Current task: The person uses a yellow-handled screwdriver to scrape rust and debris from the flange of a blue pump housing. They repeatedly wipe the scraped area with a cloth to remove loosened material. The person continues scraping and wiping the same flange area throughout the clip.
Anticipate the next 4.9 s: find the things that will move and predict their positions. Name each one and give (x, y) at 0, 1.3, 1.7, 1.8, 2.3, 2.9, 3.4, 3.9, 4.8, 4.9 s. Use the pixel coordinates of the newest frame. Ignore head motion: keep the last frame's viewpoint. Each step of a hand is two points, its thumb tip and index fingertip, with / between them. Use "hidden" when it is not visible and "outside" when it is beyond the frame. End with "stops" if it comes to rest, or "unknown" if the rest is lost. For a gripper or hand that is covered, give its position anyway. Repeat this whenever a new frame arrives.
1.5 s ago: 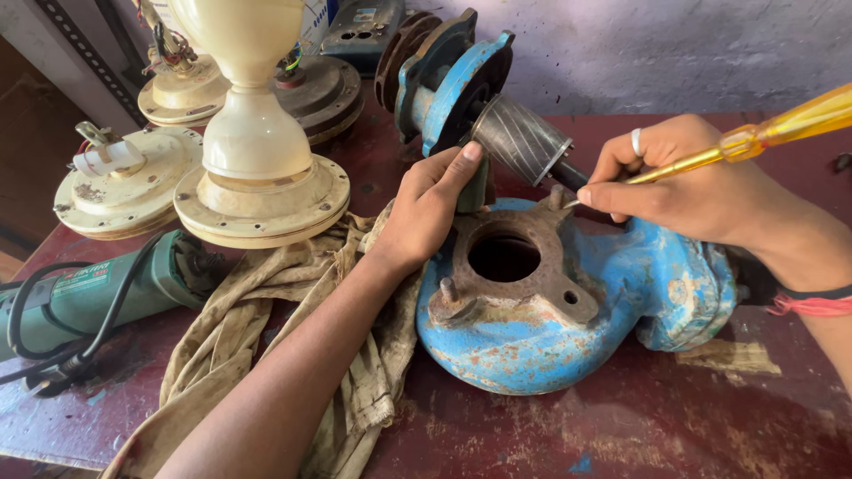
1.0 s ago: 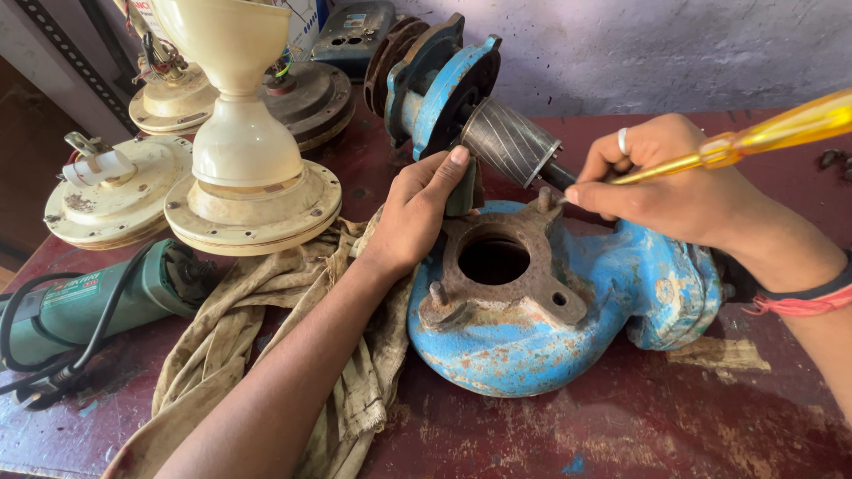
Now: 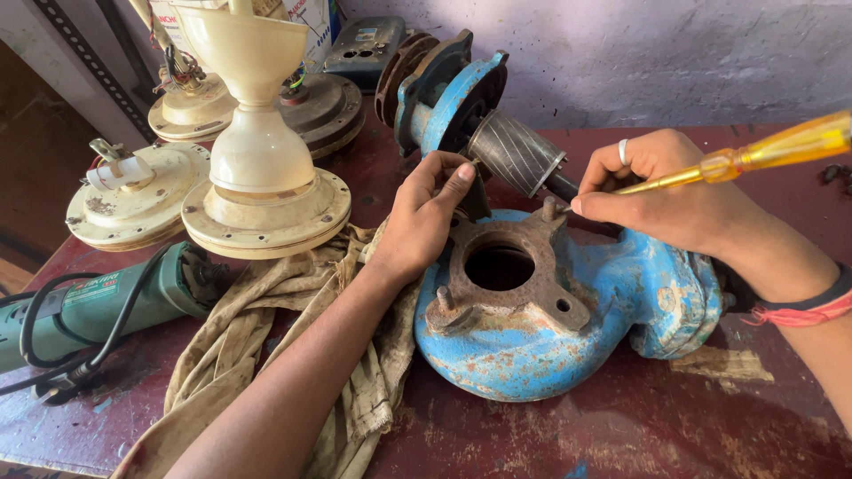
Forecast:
yellow-handled screwdriver: (720, 165) (716, 160) (715, 161) (723, 155) (725, 153) (720, 150) (720, 147) (699, 129) (717, 128) (712, 124)
dark green sandpaper piece: (475, 198) (478, 200) (477, 199) (479, 201) (479, 201) (477, 202) (476, 201) (478, 199) (438, 201) (418, 195)
left hand: (468, 165)/(472, 170) (474, 169)/(474, 175) (473, 168)/(475, 175) (474, 169)/(474, 176) (473, 168)/(475, 175) (473, 169)/(475, 177) (474, 169)/(474, 176) (472, 168)/(474, 174) (429, 180)/(422, 171) (441, 193)/(422, 182)

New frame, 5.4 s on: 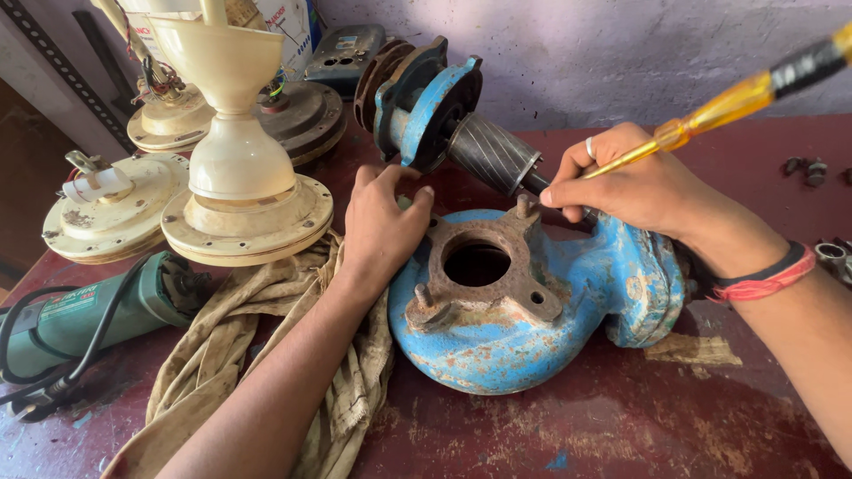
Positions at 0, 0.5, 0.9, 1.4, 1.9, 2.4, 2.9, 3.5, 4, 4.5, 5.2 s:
yellow-handled screwdriver: (671, 134) (674, 133) (654, 108) (637, 100) (617, 92) (617, 91) (553, 80) (565, 91) (558, 93) (556, 86) (544, 93)
left hand: (427, 189)/(414, 175) (452, 202)/(456, 194) (448, 207)/(457, 198) (446, 211)/(455, 201) (517, 189)/(520, 172) (534, 194)/(541, 190) (535, 185)/(544, 174) (542, 193)/(538, 205) (544, 194)/(540, 196) (534, 186)/(530, 195) (531, 187)/(531, 194)
right hand: (550, 198)/(563, 209) (549, 199)/(558, 207) (544, 196)/(555, 202) (538, 190)/(541, 198) (519, 165)/(547, 198) (520, 169)/(547, 183) (538, 128)/(536, 137) (542, 137)/(547, 143) (540, 145)/(541, 150) (533, 138)/(534, 144) (525, 145)/(529, 159)

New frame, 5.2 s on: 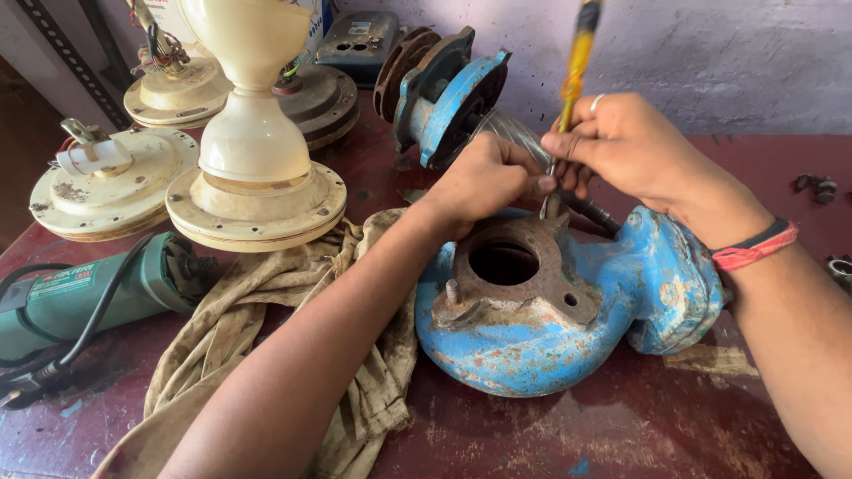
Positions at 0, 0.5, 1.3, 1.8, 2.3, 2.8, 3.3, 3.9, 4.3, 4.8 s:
yellow-handled screwdriver: (571, 89) (561, 94) (556, 90) (577, 72) (582, 70) (578, 76) (574, 76) (575, 72) (564, 83) (569, 74)
left hand: (550, 181)/(549, 189) (566, 175)/(564, 189) (566, 181)/(559, 187) (560, 176)/(545, 188) (547, 169)/(542, 177) (549, 171)/(547, 177) (552, 177)/(544, 180) (550, 180)/(546, 183) (547, 183)/(545, 181) (559, 167)/(556, 170)

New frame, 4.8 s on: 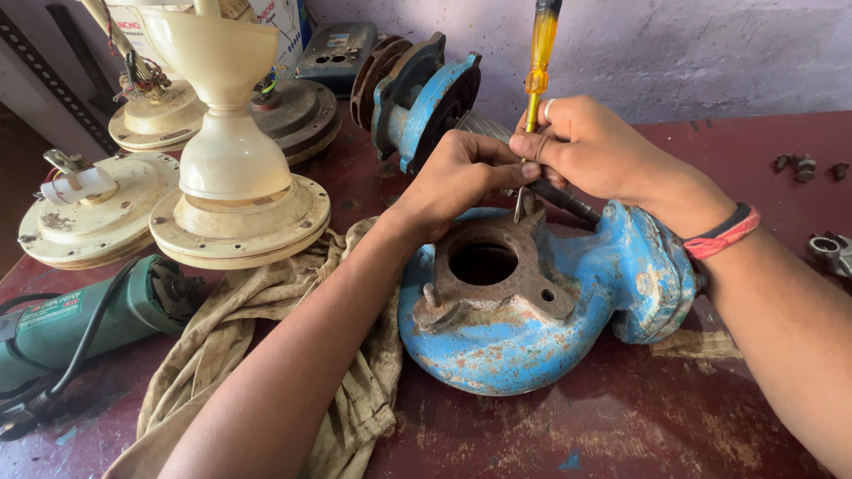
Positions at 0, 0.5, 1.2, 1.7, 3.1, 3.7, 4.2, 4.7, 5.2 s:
yellow-handled screwdriver: (537, 82) (527, 92) (525, 95) (541, 84) (706, 244) (650, 301) (614, 326) (632, 329) (609, 307)
left hand: (535, 172)/(533, 175) (535, 179)/(535, 183) (534, 186)/(524, 193) (527, 182)/(512, 193) (473, 161)/(497, 148) (478, 154)/(493, 147) (503, 180)/(528, 178) (505, 185)/(530, 184) (506, 186)/(529, 185)
right hand: (514, 142)/(517, 154) (511, 150)/(513, 166) (511, 153)/(517, 171) (517, 145)/(522, 158) (589, 234)/(570, 222) (563, 273)/(563, 252) (545, 275)/(562, 264) (544, 281)/(556, 272) (536, 274)/(544, 255)

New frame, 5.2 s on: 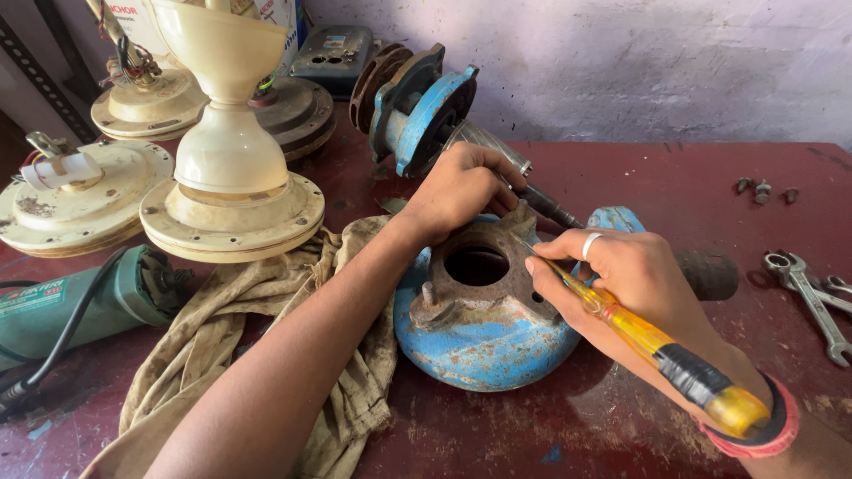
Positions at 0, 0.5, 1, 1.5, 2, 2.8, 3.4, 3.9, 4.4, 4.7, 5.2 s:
yellow-handled screwdriver: (598, 302) (636, 301) (638, 294) (617, 302) (614, 311) (647, 315) (761, 280) (737, 240) (768, 212) (764, 207) (781, 234)
dark green sandpaper piece: (394, 205) (394, 205) (394, 205) (394, 205) (394, 205) hidden hidden (422, 104) (427, 97) (443, 13) outside
left hand: (499, 188)/(521, 188) (490, 183)/(521, 186) (488, 181)/(521, 184) (488, 181)/(522, 182) (487, 184)/(521, 181) (456, 117)/(481, 123) (430, 88)/(449, 86) (406, 171)/(402, 148) (400, 210)/(403, 208) (487, 148)/(479, 108) (611, 231)/(560, 157)
right hand: (530, 271)/(537, 253) (552, 272)/(556, 258) (551, 266)/(560, 252) (548, 271)/(560, 255) (548, 270)/(564, 249) (578, 256)/(602, 246) (648, 196)/(664, 197) (640, 172)/(645, 169) (656, 161)/(665, 155) (650, 168)/(655, 165) (661, 194)/(670, 191)

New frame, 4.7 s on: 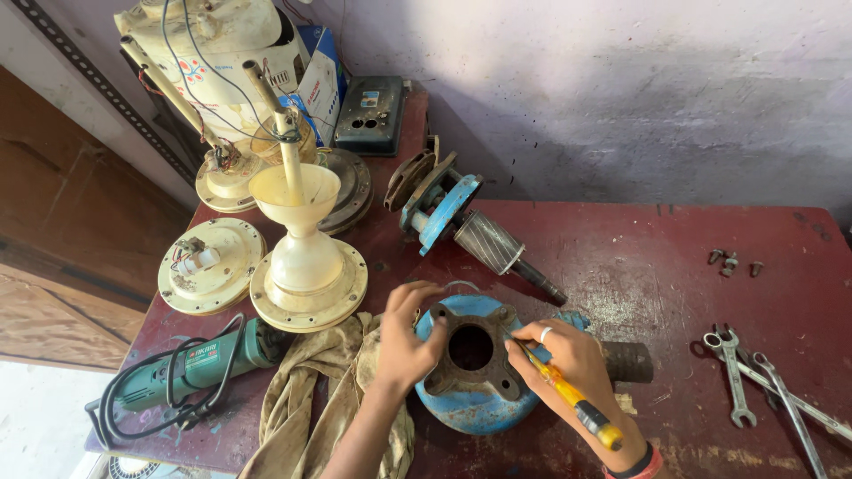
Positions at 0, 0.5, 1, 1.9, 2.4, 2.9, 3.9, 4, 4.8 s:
yellow-handled screwdriver: (550, 374) (548, 391) (543, 396) (545, 402) (536, 401) (546, 432) (540, 417) (544, 428) outside
dark green sandpaper piece: (408, 294) (406, 297) (406, 297) (406, 297) (406, 297) (406, 297) (393, 293) (396, 284) (400, 318)
left hand: (438, 321)/(437, 291) (492, 369)/(481, 313) (491, 358)/(475, 314) (475, 332)/(465, 310) (458, 312)/(458, 305) (455, 308)/(456, 303) (383, 320)/(378, 309) (377, 310)/(365, 295) (395, 329)/(389, 311)
right hand: (510, 344)/(517, 337) (510, 361)/(518, 356) (504, 359)/(512, 354) (505, 360)/(513, 357) (502, 358)/(510, 355) (505, 374)/(511, 367) (506, 366)/(515, 364) (509, 375)/(518, 376) (522, 421)/(528, 413)

